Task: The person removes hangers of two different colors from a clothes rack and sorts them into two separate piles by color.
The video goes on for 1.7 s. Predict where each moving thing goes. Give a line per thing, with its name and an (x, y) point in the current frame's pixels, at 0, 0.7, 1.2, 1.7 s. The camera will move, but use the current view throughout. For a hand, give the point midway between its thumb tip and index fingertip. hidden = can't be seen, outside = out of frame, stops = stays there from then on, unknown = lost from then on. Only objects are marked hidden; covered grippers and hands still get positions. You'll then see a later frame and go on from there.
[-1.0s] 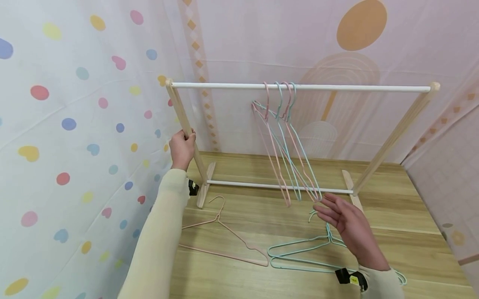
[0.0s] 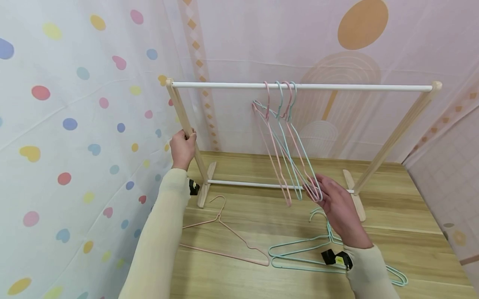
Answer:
teal wire hanger: (296, 147) (296, 148) (301, 149) (306, 148)
right hand: (306, 176) (302, 175) (310, 176) (322, 177)

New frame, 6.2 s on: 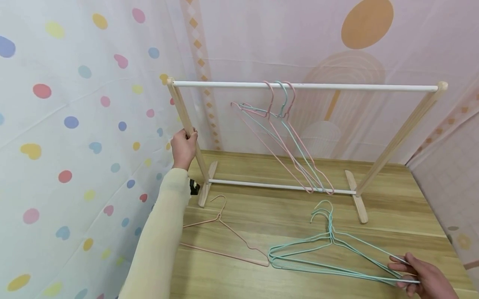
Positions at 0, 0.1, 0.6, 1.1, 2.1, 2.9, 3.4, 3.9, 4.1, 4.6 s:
right hand: (385, 252) (384, 252) (381, 252) (397, 247) (374, 230) (345, 207) (329, 191) (318, 181) (311, 178) (302, 175)

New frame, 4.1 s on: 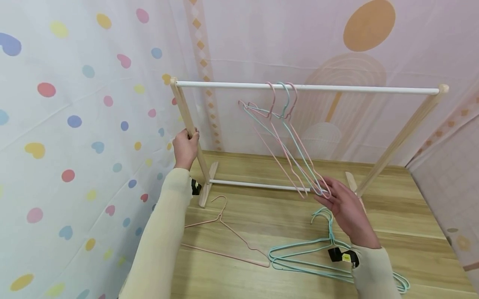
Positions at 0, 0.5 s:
right hand: (313, 179) (304, 176)

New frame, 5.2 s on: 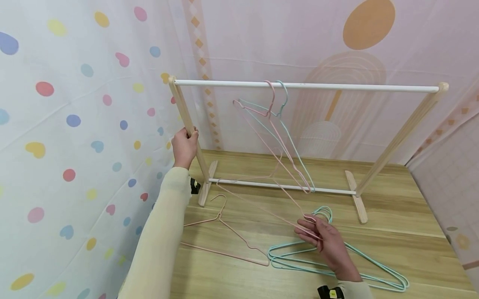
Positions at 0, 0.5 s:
pink wire hanger: (269, 199) (250, 208)
right hand: (298, 217) (279, 223)

